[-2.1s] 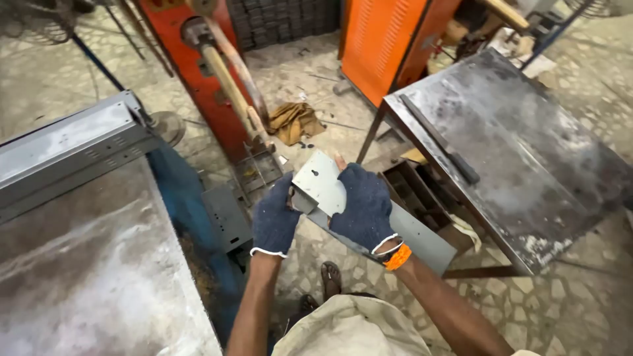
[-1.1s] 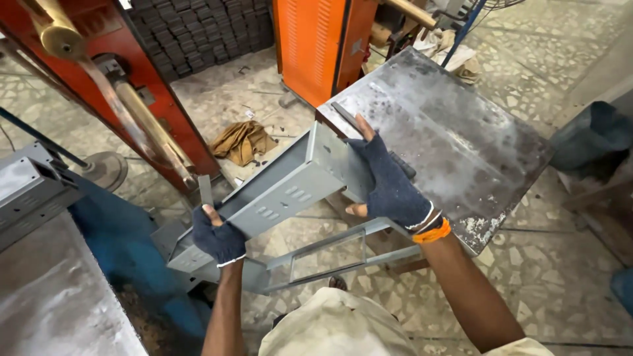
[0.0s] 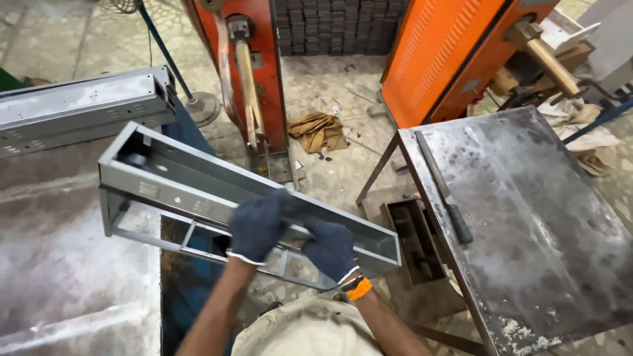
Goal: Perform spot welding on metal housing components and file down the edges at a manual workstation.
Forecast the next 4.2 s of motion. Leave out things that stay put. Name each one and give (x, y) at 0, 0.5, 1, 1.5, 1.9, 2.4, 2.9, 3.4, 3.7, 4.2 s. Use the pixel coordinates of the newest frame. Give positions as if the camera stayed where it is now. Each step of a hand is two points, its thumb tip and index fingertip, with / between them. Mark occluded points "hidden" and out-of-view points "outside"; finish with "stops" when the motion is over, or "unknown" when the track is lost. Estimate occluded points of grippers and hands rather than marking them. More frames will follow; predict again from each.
grey sheet-metal housing frame: (247, 213) (262, 240) (251, 243) (256, 260) (226, 279) (220, 272) (217, 240) (213, 207) (214, 193) (214, 194)
small flat metal strip: hidden hidden hidden (183, 200) (217, 205) (207, 203) (209, 182) (211, 146) (212, 129) (213, 134)
left hand: (286, 216)/(285, 194) (274, 228)/(272, 207) (118, 206)/(125, 196) (169, 207)/(178, 222) (205, 214)/(214, 223) (198, 212)/(204, 228) (199, 189)/(212, 204) (199, 151)/(213, 167) (199, 134)/(207, 150) (202, 138)/(210, 154)
right hand: (293, 242)/(298, 223) (276, 252)/(278, 234) (271, 251)/(285, 245) (285, 265)/(299, 249) (297, 272)/(300, 252) (278, 240)/(276, 221) (259, 217)/(269, 189) (239, 193)/(265, 139) (240, 178)/(264, 133) (240, 182)/(258, 137)

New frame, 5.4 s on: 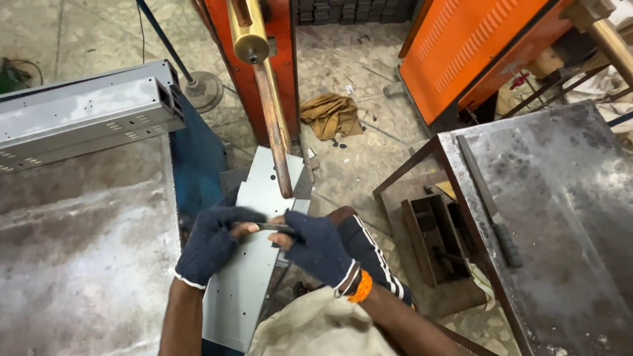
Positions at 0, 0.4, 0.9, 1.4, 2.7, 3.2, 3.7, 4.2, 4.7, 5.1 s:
small flat metal strip: (269, 227) (330, 176) (308, 164) (299, 159) hidden hidden hidden hidden hidden hidden
left hand: (256, 228)/(259, 218) (267, 201)/(253, 177) (267, 201)/(253, 180) (268, 199)/(255, 176) (266, 201)/(255, 177) (264, 204)/(252, 180) (263, 203)/(250, 181) (262, 205)/(250, 184) stops
right hand: (272, 238)/(275, 221) (336, 183)/(334, 176) (317, 170)/(312, 159) (298, 163)/(291, 157) (285, 196)/(296, 164) (282, 205)/(296, 167) (292, 201)/(291, 165) (299, 178)/(289, 169) (298, 178)/(293, 171) (274, 203)/(295, 170)

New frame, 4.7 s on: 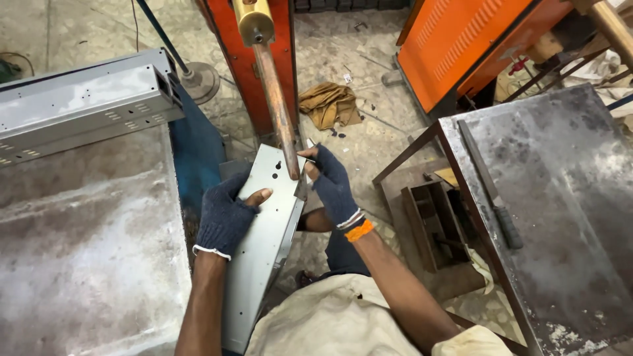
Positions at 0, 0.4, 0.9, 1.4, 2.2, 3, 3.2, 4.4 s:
grey sheet-metal housing frame: (261, 245) (261, 246) (260, 246) (260, 244) (265, 230) (269, 232) (258, 228) (238, 224)
left hand: (271, 191)/(258, 174) (270, 192)/(258, 173) (269, 192)/(254, 170) (270, 192)/(254, 170) (265, 170)/(253, 157) (269, 171)/(262, 159) (258, 169)/(254, 165) (258, 167)/(252, 162)
right hand: (306, 164)/(301, 158) (283, 189)/(303, 156) (283, 186)/(301, 155) (282, 189)/(302, 155) (287, 175)/(303, 140) (295, 179)/(308, 144) (294, 193)/(309, 155) (296, 210)/(309, 170)

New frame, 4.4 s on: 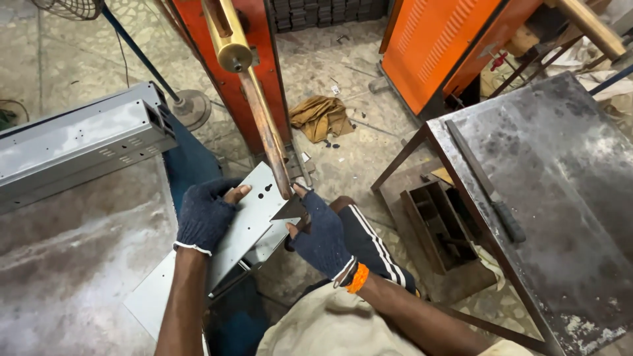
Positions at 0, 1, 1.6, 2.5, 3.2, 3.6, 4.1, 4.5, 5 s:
grey sheet-metal housing frame: (232, 247) (257, 271) (282, 293) (361, 342) (435, 287) (521, 343) (575, 343) (607, 284) outside
small flat metal strip: hidden hidden (328, 216) (385, 254) hidden hidden (435, 197) (412, 187) (467, 179)
left hand: (247, 188)/(241, 184) (256, 206)/(253, 203) (269, 233)/(265, 231) (398, 271)/(386, 264) (508, 261)/(492, 251) (500, 220)/(487, 221) (467, 209)/(463, 204) (441, 187)/(434, 192) (477, 188)/(476, 206)
right hand: (290, 227)/(298, 186) (318, 210)/(319, 188) (336, 220)/(332, 213) (437, 260)/(431, 248) (457, 322)/(470, 320) (525, 339)/(545, 349) (571, 321)/(607, 337) (605, 250)/outside (632, 116)/outside

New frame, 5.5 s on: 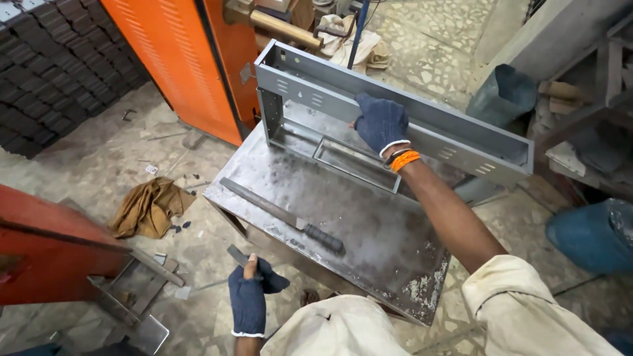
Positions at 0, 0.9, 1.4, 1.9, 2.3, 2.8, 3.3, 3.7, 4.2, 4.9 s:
grey sheet-metal housing frame: (381, 138) (403, 110) (282, 173) stops
small flat metal strip: (239, 256) (264, 239) (271, 210) (243, 250) (194, 319) outside outside outside outside outside
long flat file with black handle: (282, 215) (282, 215) (282, 215) (269, 215) (269, 220) outside outside outside outside outside
left hand: (251, 258)/(265, 272) (277, 240)/(289, 240) (281, 208)/(296, 221) (254, 244)/(269, 251) (203, 310)/(218, 302) outside outside outside outside outside
right hand: (349, 124)/(358, 102) (368, 87)/(384, 68) (350, 104)/(356, 88) (303, 251)/(304, 233) (301, 252)/(304, 240) outside/(178, 333) outside outside outside outside

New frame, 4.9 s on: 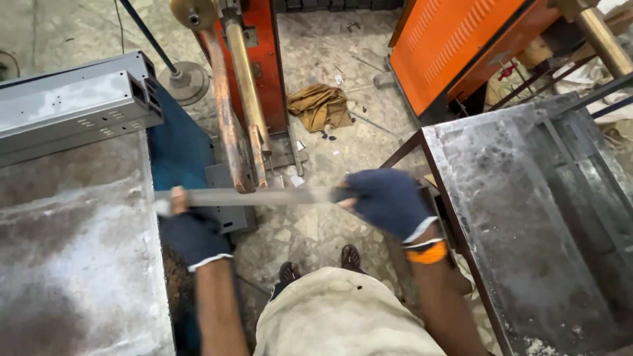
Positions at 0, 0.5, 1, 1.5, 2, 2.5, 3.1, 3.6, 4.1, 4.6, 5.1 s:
small flat metal strip: (164, 208) (181, 204) (160, 210) (128, 220) (88, 222) (129, 217) (192, 129) (216, 122) (205, 129) (184, 166) (161, 206)
long flat file with black handle: (262, 197) (279, 191) (253, 196) (235, 202) (202, 197) (228, 193) (276, 200) (278, 213) (271, 182) (240, 181) (233, 196)
left hand: (177, 189)/(181, 209) (195, 187)/(198, 196) (172, 192)/(175, 208) (141, 202)/(156, 221) (103, 198)/(122, 209) (142, 201)/(157, 213) (195, 130)/(213, 140) (219, 113)/(242, 111) (210, 128)/(224, 145) (169, 151)/(195, 159) (177, 186)/(184, 194)
right hand: (342, 203)/(343, 185) (359, 198)/(360, 180) (341, 201)/(341, 179) (315, 205)/(311, 190) (307, 191)/(308, 168) (320, 187)/(318, 173) (340, 293)/(317, 242) (299, 298)/(300, 247) (331, 258)/(317, 230) (321, 211)/(304, 194) (315, 190)/(309, 191)

